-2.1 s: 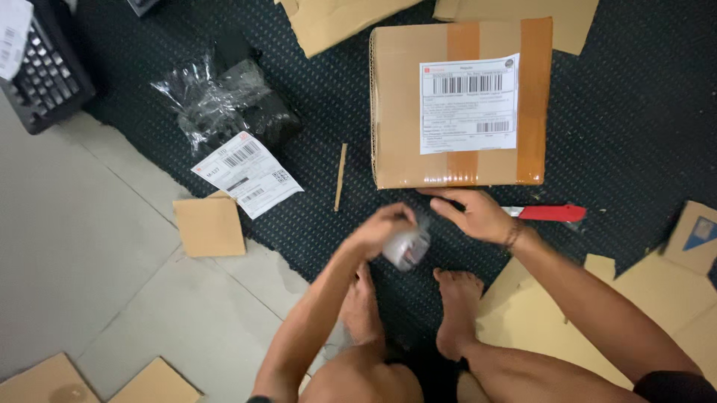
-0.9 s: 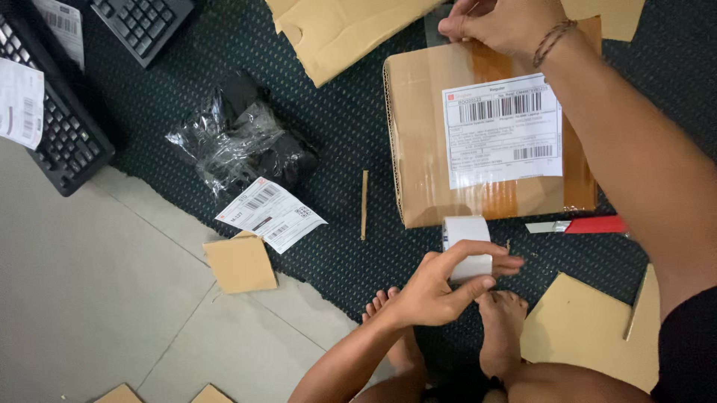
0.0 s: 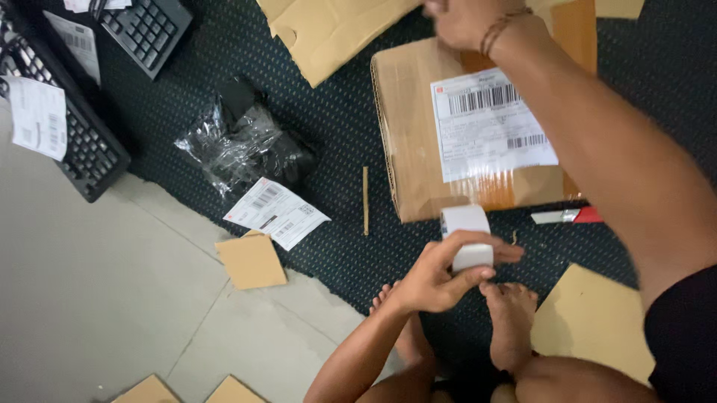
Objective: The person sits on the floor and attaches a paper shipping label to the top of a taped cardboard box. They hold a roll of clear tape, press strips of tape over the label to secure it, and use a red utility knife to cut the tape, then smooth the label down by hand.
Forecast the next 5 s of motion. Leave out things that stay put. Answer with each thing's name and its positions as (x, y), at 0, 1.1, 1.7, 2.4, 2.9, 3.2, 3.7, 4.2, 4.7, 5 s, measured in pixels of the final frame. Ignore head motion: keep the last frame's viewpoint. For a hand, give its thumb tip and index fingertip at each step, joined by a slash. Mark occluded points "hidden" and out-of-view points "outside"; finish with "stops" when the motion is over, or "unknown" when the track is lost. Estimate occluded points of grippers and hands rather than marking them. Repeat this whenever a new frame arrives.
cardboard box with shipping label: (484, 116) (481, 138) (480, 145) (480, 153) (473, 150) stops
roll of clear tape: (467, 237) (449, 239) (446, 238) (440, 224) (440, 222) (440, 219) (435, 212) (432, 246) (429, 228) (431, 229)
red utility knife: (569, 216) (569, 216) (569, 216) (569, 216) (569, 216) (569, 216) (569, 216) (569, 216) (569, 216) (580, 237)
left hand: (490, 270)/(496, 240) (424, 209)/(416, 158) (425, 207)/(413, 155) (421, 210)/(412, 155) (470, 79)/(444, 39) (471, 125)/(449, 74) (439, 228)/(418, 205) (429, 223)/(435, 219) (429, 198)/(439, 204) (420, 197)/(440, 202)

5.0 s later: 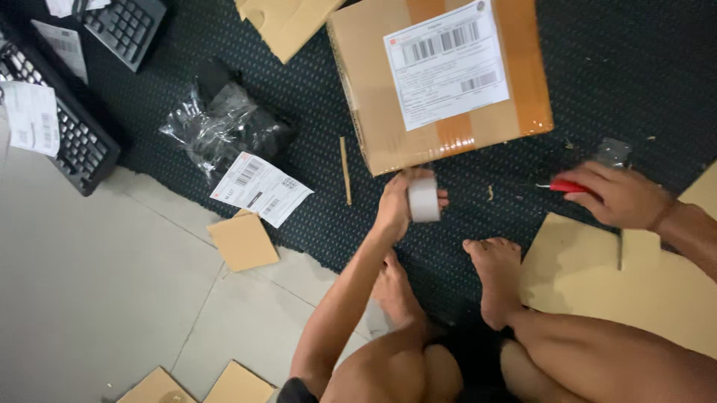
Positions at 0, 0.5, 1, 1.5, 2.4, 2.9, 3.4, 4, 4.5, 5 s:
roll of clear tape: (423, 199) (428, 212) (432, 192) (450, 207) (442, 204) (440, 204) (437, 205) (437, 200) stops
red utility knife: (569, 187) (451, 162) (559, 158) stops
left hand: (409, 167)/(430, 172) (420, 191)/(424, 183) (441, 165)/(445, 165) (449, 220)/(452, 188) (458, 239)/(476, 211) (455, 238)/(472, 213) (453, 241)/(465, 225) (454, 232)/(466, 216) (452, 226)/(465, 208) (452, 208)/(464, 191)
right hand: (564, 195)/(557, 178) (462, 176)/(478, 161) (561, 101)/(568, 77) (492, 157)/(503, 114) outside (439, 1)/(453, 16) (424, 4)/(431, 13) (424, 89)/outside (425, 73)/(435, 3) (422, 103)/(433, 86)

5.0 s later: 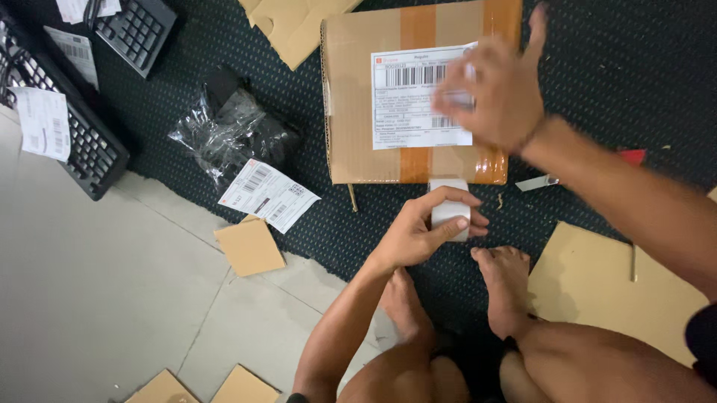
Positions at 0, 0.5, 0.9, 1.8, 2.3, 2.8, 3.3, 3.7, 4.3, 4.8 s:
red utility knife: (549, 180) (549, 180) (549, 180) (578, 170) stops
left hand: (465, 219)/(478, 202) (456, 226)/(462, 216) (449, 224)/(425, 195) (450, 177)/(457, 183) (451, 178)/(458, 187) stops
right hand: (435, 111)/(446, 94) (435, 153)/(443, 148) (441, 189)/(454, 180) (575, 183)/(577, 163) stops

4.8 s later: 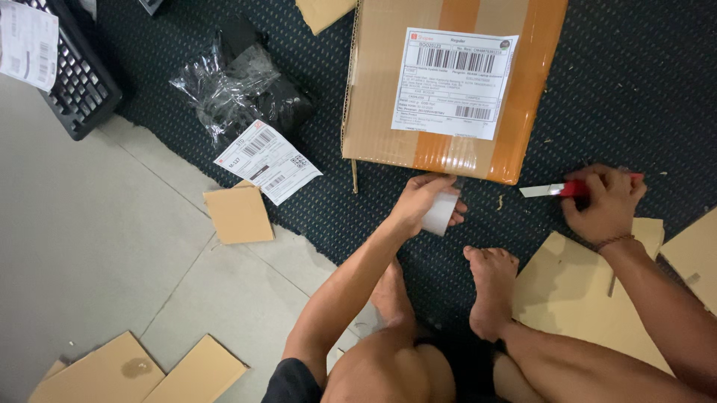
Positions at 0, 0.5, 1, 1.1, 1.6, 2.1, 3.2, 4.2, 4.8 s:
roll of clear tape: (439, 212) (440, 213) (440, 214) (440, 214) (444, 214) (444, 206) (433, 210) (440, 237) (427, 223)
red utility knife: (572, 187) (572, 187) (573, 187) (573, 187) (572, 187) (573, 186) (532, 199) (573, 178) (573, 178)
left hand: (452, 177)/(456, 189) (451, 176)/(455, 188) (451, 176)/(455, 191) (451, 176)/(455, 192) (448, 176)/(456, 189) (451, 173)/(460, 180) (446, 195)/(438, 185) (457, 225)/(455, 222) (432, 235)/(434, 211)
right hand: (569, 201)/(574, 186) (568, 202)/(573, 184) (568, 202)/(572, 184) (568, 200)/(572, 184) (568, 198)/(572, 182) (570, 197)/(572, 179) (533, 205)/(556, 206) (502, 214)/(496, 193) (525, 204)/(523, 195)

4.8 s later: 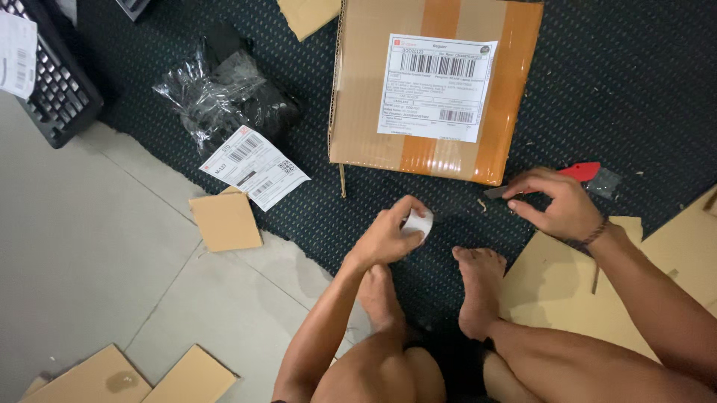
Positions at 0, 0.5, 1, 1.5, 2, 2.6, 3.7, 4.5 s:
roll of clear tape: (417, 225) (460, 222) (475, 204) (476, 193) (474, 195) (475, 191) (456, 215) (443, 213)
left hand: (422, 237)/(423, 214) (463, 233)/(460, 197) (475, 244)/(505, 215) (478, 233)/(508, 204) (479, 232)/(506, 204) (481, 224)/(506, 196) (461, 223)/(481, 202) (445, 218)/(452, 201)
right hand: (511, 205)/(509, 196) (480, 213)/(489, 195) outside (504, 1)/outside (504, 2)/outside (467, 79)/outside (457, 115)/(532, 23) (461, 184)/(491, 131)

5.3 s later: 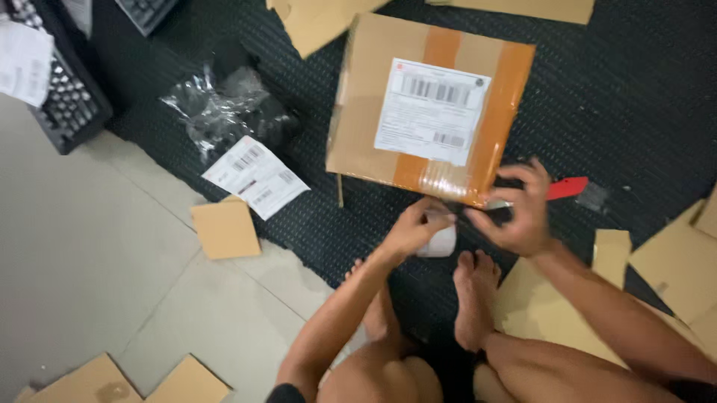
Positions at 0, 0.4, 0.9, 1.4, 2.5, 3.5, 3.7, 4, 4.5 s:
cardboard box with shipping label: (428, 110) (428, 110) (428, 110) (428, 110) (377, 145) stops
roll of clear tape: (437, 235) (441, 225) (442, 231) (402, 226) hidden hidden hidden hidden hidden
red utility knife: (556, 190) (554, 212) (494, 221) (455, 181) (523, 174) (431, 107) (431, 110) (432, 111) (437, 102)
left hand: (450, 218)/(448, 211) (451, 198)/(459, 201) (444, 215)/(445, 199) (407, 222)/(400, 206) (385, 128)/(352, 77) (399, 146)/(376, 73) stops
right hand: (475, 211)/(489, 198) (561, 224)/(559, 201) (531, 237)/(546, 229) (472, 217)/(487, 172) (481, 187)/(473, 173) (443, 135)/(429, 103) (448, 134)/(433, 103) (447, 132)/(433, 100) (455, 121)/(434, 94)

